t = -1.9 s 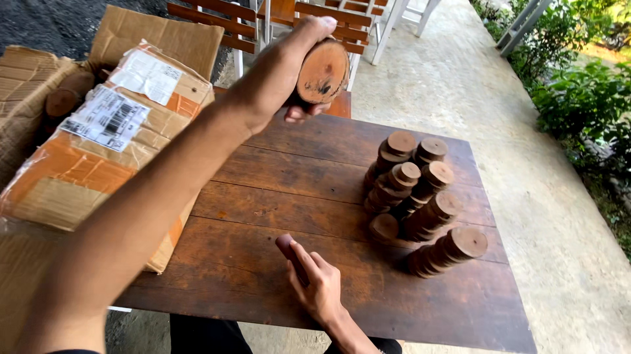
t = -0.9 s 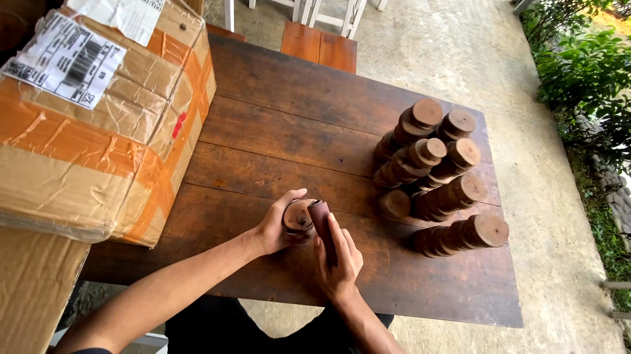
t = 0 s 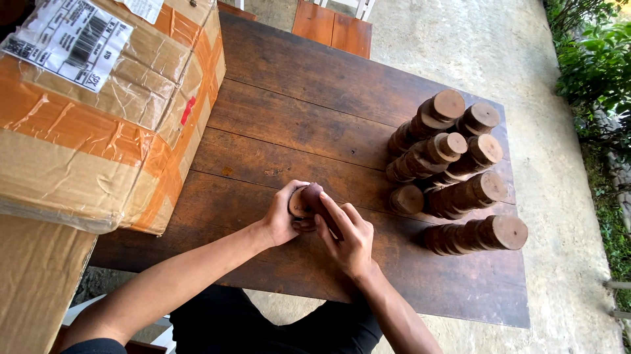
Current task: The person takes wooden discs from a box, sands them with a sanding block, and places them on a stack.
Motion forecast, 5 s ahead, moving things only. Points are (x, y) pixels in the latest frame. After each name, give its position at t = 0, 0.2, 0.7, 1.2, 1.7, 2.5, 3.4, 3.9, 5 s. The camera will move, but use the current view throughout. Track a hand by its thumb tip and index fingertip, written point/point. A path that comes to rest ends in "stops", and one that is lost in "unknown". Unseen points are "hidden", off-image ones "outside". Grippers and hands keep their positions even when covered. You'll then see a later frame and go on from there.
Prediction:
maroon sanding block: (321, 207) (307, 218) (305, 220) (305, 217) (303, 218) (322, 202) (316, 206) (316, 204) (322, 204)
right hand: (320, 216)/(320, 195) (307, 229)/(305, 208) (306, 230)/(302, 210) (304, 228)/(301, 209) (303, 229)/(298, 212) (322, 210)/(321, 190) (316, 215)/(315, 196) (317, 213)/(315, 193) (320, 213)/(321, 194)

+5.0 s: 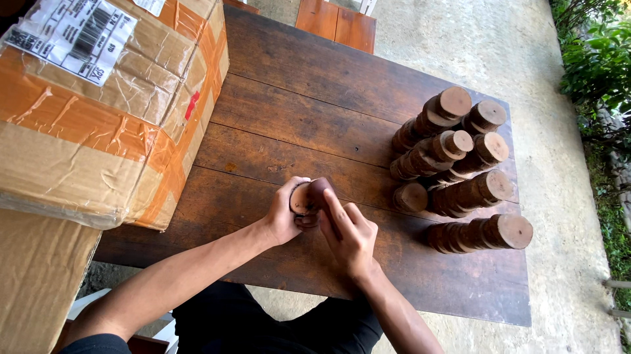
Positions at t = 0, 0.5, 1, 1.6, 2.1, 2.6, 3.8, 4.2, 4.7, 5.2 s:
maroon sanding block: (326, 202) (325, 202) (327, 201) (322, 205) (322, 205) (323, 205) (309, 219) (310, 220) (315, 216) (317, 214)
left hand: (307, 177)/(313, 201) (306, 176)/(315, 198) (308, 173)/(318, 197) (308, 170)/(323, 196) (306, 175)/(316, 195) (306, 171)/(313, 199) (308, 171)/(320, 187) (307, 172)/(314, 182) (308, 171)/(312, 182) (305, 171)/(318, 189)
right hand: (325, 211)/(325, 192) (326, 210)/(325, 190) (327, 209)/(327, 190) (319, 215)/(318, 196) (322, 217)/(320, 197) (324, 215)/(322, 196) (312, 229)/(309, 212) (311, 234)/(307, 216) (317, 228)/(314, 210) (317, 226)/(316, 209)

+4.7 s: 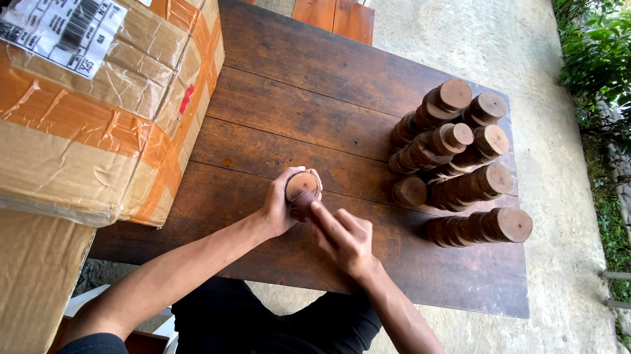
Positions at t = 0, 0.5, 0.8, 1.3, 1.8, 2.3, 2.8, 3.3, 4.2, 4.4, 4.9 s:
maroon sanding block: (314, 211) (316, 210) (331, 199) (330, 200) (330, 203) (326, 207) (325, 206) (316, 211) (314, 211) (328, 196) (329, 198)
right hand: (316, 224)/(313, 206) (316, 222)/(315, 204) (331, 205)/(331, 187) (330, 208)/(331, 189) (330, 212)/(329, 194) (327, 216)/(326, 199) (327, 214)/(326, 196) (319, 222)/(316, 202) (315, 220)/(313, 202) (326, 203)/(327, 185) (326, 206)/(328, 186)

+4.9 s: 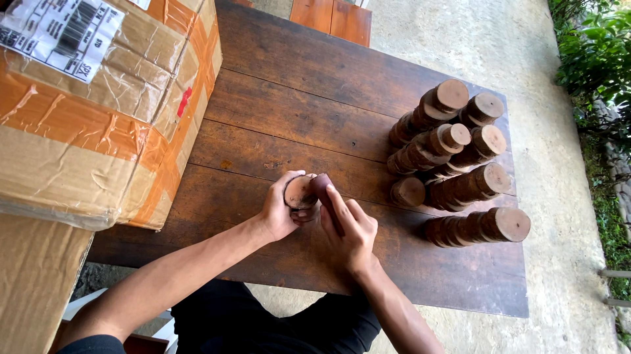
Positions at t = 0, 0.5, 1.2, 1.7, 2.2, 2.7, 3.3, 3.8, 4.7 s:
maroon sanding block: (327, 199) (326, 197) (301, 215) (305, 212) (303, 213) (310, 211) (300, 213) (300, 214) (306, 210)
right hand: (325, 206)/(327, 187) (324, 205)/(326, 185) (301, 228)/(299, 209) (305, 224)/(303, 204) (304, 225)/(302, 205) (309, 219)/(307, 199) (301, 224)/(300, 205) (301, 225)/(299, 205) (306, 219)/(305, 198)

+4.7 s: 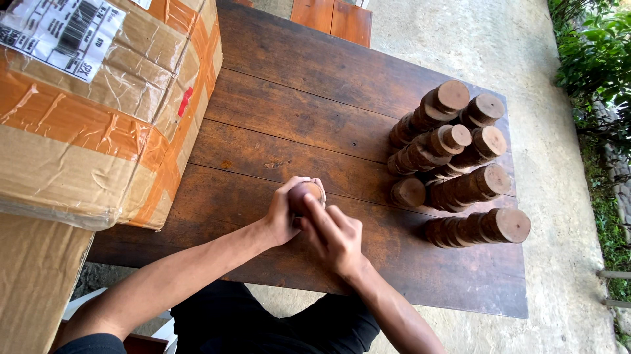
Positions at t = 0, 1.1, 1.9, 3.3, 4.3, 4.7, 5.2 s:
wooden disc with dark marks: (306, 195) (305, 195) (300, 196) (300, 193) (299, 191) (311, 172) (419, 189)
maroon sanding block: (307, 210) (301, 213) (320, 198) (327, 198) (327, 199) (338, 191) (320, 187)
left hand: (307, 173)/(318, 187) (307, 174)/(316, 191) (305, 177)/(309, 199) (303, 173)/(309, 189) (299, 170)/(311, 187) (298, 155)/(307, 160) (419, 207)/(421, 190)
right hand: (307, 220)/(306, 199) (301, 224)/(299, 204) (319, 207)/(320, 186) (323, 204)/(325, 183) (326, 207)/(328, 187) (336, 197)/(344, 176) (322, 209)/(329, 209)

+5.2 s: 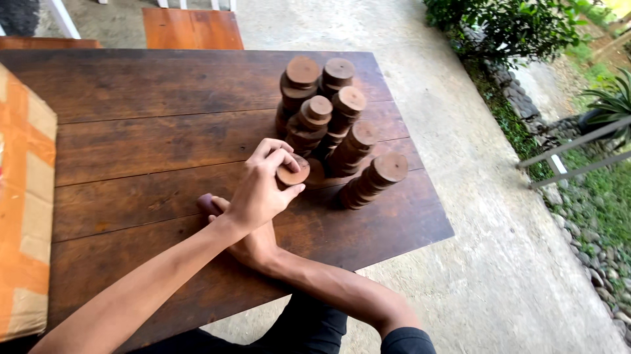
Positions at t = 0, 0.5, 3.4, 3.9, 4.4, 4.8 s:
wooden disc with dark marks: (293, 171) (321, 173) hidden hidden hidden (308, 173)
maroon sanding block: (211, 206) (211, 206) hidden hidden (184, 233) (196, 235)
left hand: (302, 188)/(292, 171) (321, 188)/(316, 172) outside outside outside unknown

